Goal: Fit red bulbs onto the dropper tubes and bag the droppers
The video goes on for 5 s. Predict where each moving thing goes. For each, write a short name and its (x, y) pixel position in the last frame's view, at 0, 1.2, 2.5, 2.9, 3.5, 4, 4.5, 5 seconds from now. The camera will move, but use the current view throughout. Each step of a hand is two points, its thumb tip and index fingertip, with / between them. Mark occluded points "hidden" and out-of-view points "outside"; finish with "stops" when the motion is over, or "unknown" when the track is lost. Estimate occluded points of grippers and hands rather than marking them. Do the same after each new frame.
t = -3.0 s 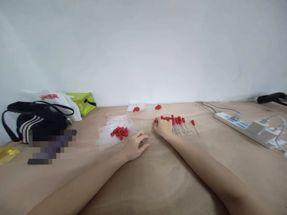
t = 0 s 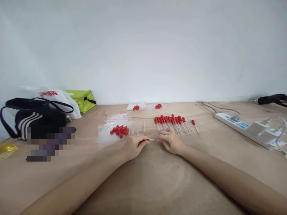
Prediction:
clear dropper tube: (153, 140) (164, 125) hidden hidden hidden hidden hidden hidden
red rubber bulb: hidden hidden (116, 129) (118, 122) (147, 138) (147, 141) stops
clear dropper tube: hidden hidden hidden (146, 122) (154, 137) (153, 140) stops
left hand: (148, 140)/(150, 143) (146, 140)/(147, 130) (119, 127)/(115, 130) (120, 119)/(119, 122) (147, 139)/(149, 140) (148, 141)/(150, 143) stops
right hand: (159, 139)/(155, 141) (165, 126)/(164, 128) (141, 126)/(142, 125) (147, 122)/(146, 122) (159, 138)/(157, 138) (157, 139)/(154, 140) (157, 142)/(158, 145) (154, 141)/(154, 144)

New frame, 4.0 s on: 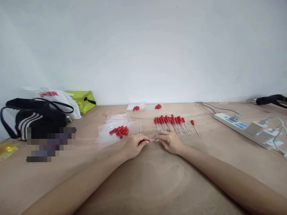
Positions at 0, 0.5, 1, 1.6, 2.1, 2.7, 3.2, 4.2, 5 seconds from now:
red rubber bulb: (147, 141) (144, 142) (145, 142) (173, 118) hidden hidden hidden hidden hidden
red rubber bulb: hidden hidden hidden hidden hidden (111, 132) (117, 119) (147, 138) (146, 145)
clear dropper tube: hidden hidden hidden hidden hidden hidden (147, 118) (154, 138) (154, 143)
left hand: (148, 141)/(150, 143) (149, 143)/(149, 144) (149, 143)/(149, 144) (146, 141)/(147, 136) (136, 130)/(133, 132) (118, 131)/(114, 130) (121, 121)/(121, 122) (149, 140)/(150, 141) (151, 146)/(151, 147)
right hand: (157, 139)/(154, 140) (157, 142)/(158, 145) (154, 141)/(154, 144) (173, 120)/(173, 123) (151, 125)/(151, 125) (139, 127)/(140, 126) (148, 122)/(146, 122) (159, 139)/(157, 140) (159, 143)/(159, 146)

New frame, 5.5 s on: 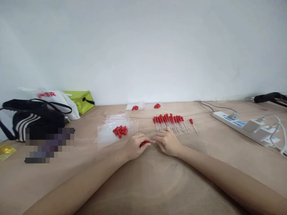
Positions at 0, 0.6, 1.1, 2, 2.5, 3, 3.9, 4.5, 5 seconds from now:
red rubber bulb: (145, 143) (175, 118) hidden hidden hidden hidden hidden hidden hidden
clear dropper tube: (152, 141) (164, 131) (171, 124) hidden hidden hidden hidden hidden hidden
red rubber bulb: hidden hidden hidden (119, 128) (124, 121) (140, 125) (145, 136) (145, 140) (143, 143)
clear dropper tube: hidden hidden hidden (135, 129) (135, 127) (140, 129) (152, 135) (152, 140) (151, 141)
left hand: (150, 143)/(150, 145) (145, 141)/(147, 137) (146, 141)/(146, 140) (126, 130)/(121, 129) (124, 122)/(121, 125) (137, 128)/(137, 128) (146, 138)/(147, 138) (147, 141)/(148, 143) (148, 143)/(148, 145)
right hand: (154, 141)/(155, 143) (174, 120)/(173, 118) (171, 124)/(169, 122) (137, 126)/(138, 126) (137, 126)/(137, 127) (141, 123)/(140, 123) (158, 137)/(155, 138) (158, 139)/(155, 142) (155, 142)/(155, 146)

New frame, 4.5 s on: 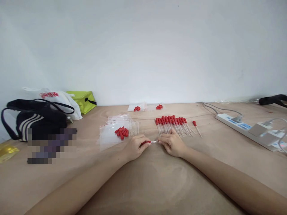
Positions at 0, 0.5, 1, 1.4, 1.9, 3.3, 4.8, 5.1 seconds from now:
red rubber bulb: (148, 142) (146, 144) (147, 134) (160, 120) hidden hidden hidden hidden
clear dropper tube: (155, 142) (154, 143) (155, 135) hidden hidden hidden hidden hidden
red rubber bulb: hidden hidden hidden hidden hidden (130, 130) (143, 142) (144, 141)
clear dropper tube: hidden hidden hidden hidden hidden (146, 128) (154, 140) (152, 141)
left hand: (150, 143)/(151, 145) (151, 146)/(150, 147) (145, 138)/(147, 132) (137, 134)/(138, 128) (126, 126)/(126, 124) (137, 131)/(133, 131) (146, 142)/(147, 144) (146, 142)/(147, 143)
right hand: (161, 142)/(158, 144) (158, 144)/(158, 148) (159, 137)/(158, 138) (163, 124)/(163, 122) (149, 129)/(148, 129) (148, 132)/(149, 127) (160, 142)/(155, 141) (159, 143)/(154, 143)

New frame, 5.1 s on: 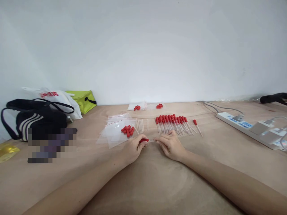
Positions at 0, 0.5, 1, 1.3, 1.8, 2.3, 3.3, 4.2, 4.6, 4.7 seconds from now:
red rubber bulb: (144, 140) (145, 144) (145, 146) (146, 138) (158, 118) hidden hidden hidden hidden hidden
red rubber bulb: hidden hidden hidden hidden hidden (131, 128) (132, 127) (145, 139) (147, 143) (147, 144)
clear dropper tube: hidden hidden hidden hidden hidden (145, 127) (160, 132) (154, 138) (153, 142) (153, 143)
left hand: (146, 141)/(148, 142) (148, 144)/(149, 146) (149, 146)/(151, 147) (145, 140)/(146, 134) (136, 136)/(132, 127) (132, 130)/(130, 130) (132, 129)/(132, 130) (145, 139)/(147, 140) (148, 143)/(150, 144) (148, 143)/(150, 145)
right hand: (159, 142)/(154, 142) (160, 144)/(154, 144) (159, 145)/(153, 147) (156, 140)/(156, 141) (155, 124)/(155, 123) (148, 124)/(149, 125) (164, 134)/(164, 135) (159, 141)/(156, 141) (159, 142)/(154, 143) (159, 143)/(155, 144)

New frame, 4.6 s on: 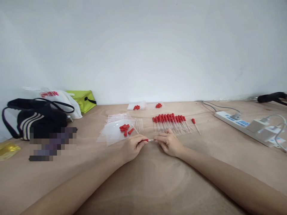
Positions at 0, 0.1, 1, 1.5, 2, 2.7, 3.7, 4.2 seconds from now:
red rubber bulb: (145, 140) (145, 141) (145, 137) (154, 119) stops
clear dropper tube: (152, 140) (152, 141) (152, 139) (153, 133) (155, 128) stops
red rubber bulb: (130, 131) (130, 131) (130, 131) (130, 131) (128, 127) (140, 134) (143, 136) (145, 140)
clear dropper tube: hidden hidden hidden (137, 132) (135, 130) (150, 148) (152, 135) (151, 139)
left hand: (146, 141)/(149, 143) (147, 141)/(149, 144) (145, 139)/(146, 134) (132, 133)/(129, 131) (128, 128)/(128, 129) (139, 134)/(143, 134) (143, 136)/(146, 137) (147, 141)/(147, 143)
right hand: (158, 141)/(153, 142) (158, 141)/(153, 143) (155, 138)/(156, 141) (155, 123)/(156, 121) (135, 132)/(139, 132) (154, 147)/(157, 147) (157, 136)/(156, 138) (157, 139)/(154, 142)

